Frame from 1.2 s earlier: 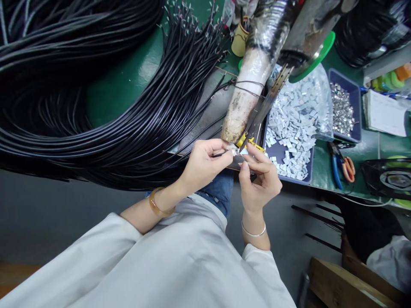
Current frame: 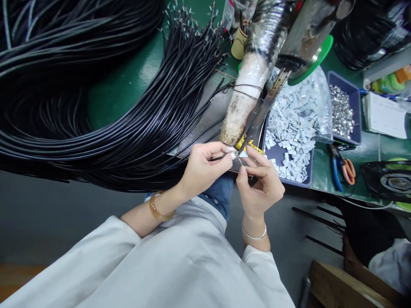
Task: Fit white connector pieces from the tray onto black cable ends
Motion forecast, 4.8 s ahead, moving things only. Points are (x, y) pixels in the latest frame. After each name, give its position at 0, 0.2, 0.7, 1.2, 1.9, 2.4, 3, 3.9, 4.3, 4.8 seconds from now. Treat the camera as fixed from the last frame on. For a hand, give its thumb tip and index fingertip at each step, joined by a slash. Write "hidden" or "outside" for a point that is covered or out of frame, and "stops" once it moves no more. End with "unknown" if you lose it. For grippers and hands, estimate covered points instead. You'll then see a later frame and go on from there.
black cable: (218, 157) (219, 160) (217, 162) (218, 158) (219, 157) (222, 178) hidden hidden hidden hidden
white connector piece: (242, 154) (242, 156) (242, 159) (242, 155) (242, 156) (243, 183) hidden hidden hidden hidden
black cable: hidden hidden hidden hidden hidden hidden (202, 111) (218, 173) (219, 175) (222, 179)
white connector piece: hidden hidden hidden hidden hidden hidden hidden (239, 167) (241, 167) (243, 181)
left hand: (236, 158)/(234, 162) (234, 161)/(233, 164) (237, 163)/(239, 165) (235, 158)/(236, 162) (235, 159)/(238, 164) (231, 180)/(235, 179) (198, 128)/(203, 129) (239, 179)/(235, 179) (239, 178)/(237, 179) (246, 187)/(235, 192)

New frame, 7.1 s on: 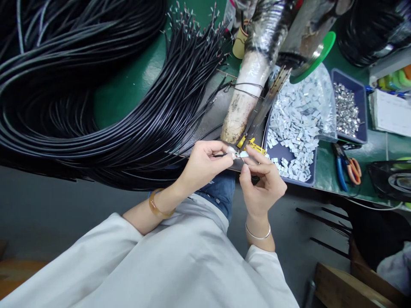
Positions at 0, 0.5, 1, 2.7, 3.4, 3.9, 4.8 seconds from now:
black cable: (220, 155) (219, 153) (219, 155) (220, 182) hidden hidden hidden
white connector piece: (243, 154) (243, 152) (242, 155) (240, 187) hidden hidden hidden
black cable: hidden hidden hidden hidden (237, 199) (216, 164) (220, 169)
white connector piece: hidden hidden hidden hidden hidden (251, 163) (240, 165)
left hand: (236, 158)/(236, 160) (237, 156)/(238, 157) (235, 159)/(236, 161) (229, 185)/(234, 190) (238, 200)/(243, 195) (235, 173)/(230, 168) (243, 177)/(237, 175)

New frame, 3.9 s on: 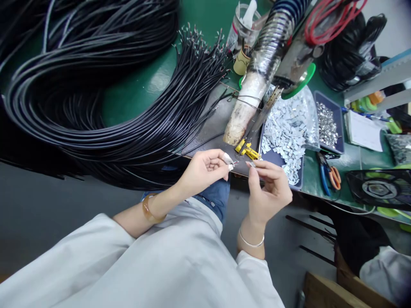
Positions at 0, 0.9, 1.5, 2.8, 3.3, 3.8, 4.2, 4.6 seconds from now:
black cable: (218, 163) (221, 168) (220, 169) (218, 160) (219, 157) (221, 156) stops
white connector piece: (249, 163) (240, 165) (239, 168) (238, 171) (239, 160) (242, 156) (241, 157) (242, 153)
left hand: (235, 171)/(231, 167) (242, 175)/(236, 174) (239, 174)/(235, 176) (236, 167)/(231, 167) (242, 163)/(236, 165) (239, 158)/(235, 163) (240, 159)/(238, 162) (239, 157)/(237, 159)
right hand: (253, 168)/(254, 171) (240, 168)/(238, 167) (240, 173)/(238, 169) (241, 178)/(245, 177) (241, 170)/(242, 170) (242, 164)/(243, 164) (242, 164)/(242, 164) (239, 163)/(241, 161)

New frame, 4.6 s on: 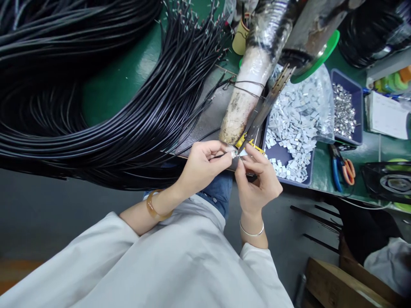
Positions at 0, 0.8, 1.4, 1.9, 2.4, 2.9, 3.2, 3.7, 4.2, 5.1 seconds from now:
black cable: (219, 155) (216, 162) (220, 157) (219, 158) (219, 161) (220, 161) (220, 172) hidden hidden hidden
white connector piece: (242, 152) (241, 163) (243, 155) (243, 155) (242, 159) (243, 160) (240, 173) hidden hidden hidden
black cable: hidden hidden hidden hidden hidden hidden hidden (209, 133) (244, 218) (215, 171)
left hand: (238, 158)/(236, 160) (234, 166)/(234, 168) (235, 159)/(234, 162) (236, 160)/(233, 162) (237, 164)/(234, 166) (237, 164)/(233, 167) (230, 176)/(230, 182) (203, 137)/(207, 137) (243, 227)/(251, 219) (242, 175)/(229, 181)
right hand: (238, 163)/(240, 162) (264, 175)/(268, 173) (241, 166)/(243, 166) (242, 164)/(243, 164) (257, 169)/(261, 168) unknown

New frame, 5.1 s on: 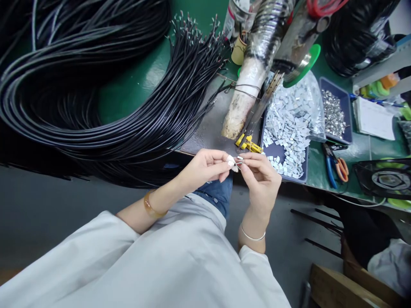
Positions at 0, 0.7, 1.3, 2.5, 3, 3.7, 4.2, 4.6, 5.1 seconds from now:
black cable: (218, 163) (221, 165) (222, 158) (220, 153) (221, 150) (221, 152) (221, 152) (222, 165) hidden
white connector piece: (239, 160) (240, 162) (251, 159) (242, 152) (243, 147) (243, 148) (243, 150) (243, 165) hidden
left hand: (243, 164)/(231, 172) (244, 167)/(230, 178) (238, 167)/(239, 165) (236, 155)/(234, 160) (235, 150)/(234, 154) (236, 152)/(235, 156) (235, 154)/(234, 159) (234, 166)/(235, 172) (201, 125)/(206, 120)
right hand: (241, 165)/(239, 163) (240, 168)/(239, 164) (255, 165)/(252, 163) (240, 166)/(240, 167) (241, 160)/(241, 160) (240, 158)/(241, 156) (239, 158)/(240, 157) (270, 173)/(275, 170) (270, 146)/(270, 149)

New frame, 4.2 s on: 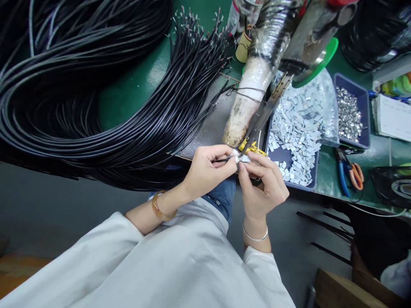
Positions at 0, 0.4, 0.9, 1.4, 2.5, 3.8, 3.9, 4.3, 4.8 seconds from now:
black cable: (221, 160) (223, 173) hidden hidden hidden hidden hidden hidden hidden
white connector piece: (245, 158) (245, 174) hidden hidden hidden hidden hidden hidden hidden
black cable: hidden hidden (210, 111) (197, 147) (222, 169) (219, 162) (219, 162) (222, 156) (221, 158)
white connector piece: hidden hidden hidden (286, 156) (243, 170) (243, 161) (243, 160) (246, 154) (245, 157)
left hand: (237, 162)/(235, 168) (235, 174)/(236, 181) (201, 130)/(207, 124) (201, 152)/(203, 148) (247, 179)/(233, 184) (238, 166)/(238, 168) (239, 166)/(238, 168) (241, 158)/(240, 161) (236, 161)/(237, 164)
right hand: (241, 166)/(242, 166) (274, 186)/(280, 185) (275, 152)/(275, 154) (285, 157)/(288, 161) (245, 174)/(243, 172) (243, 174)/(243, 176) (241, 174)/(242, 176) (244, 169)/(245, 169) (243, 166)/(244, 165)

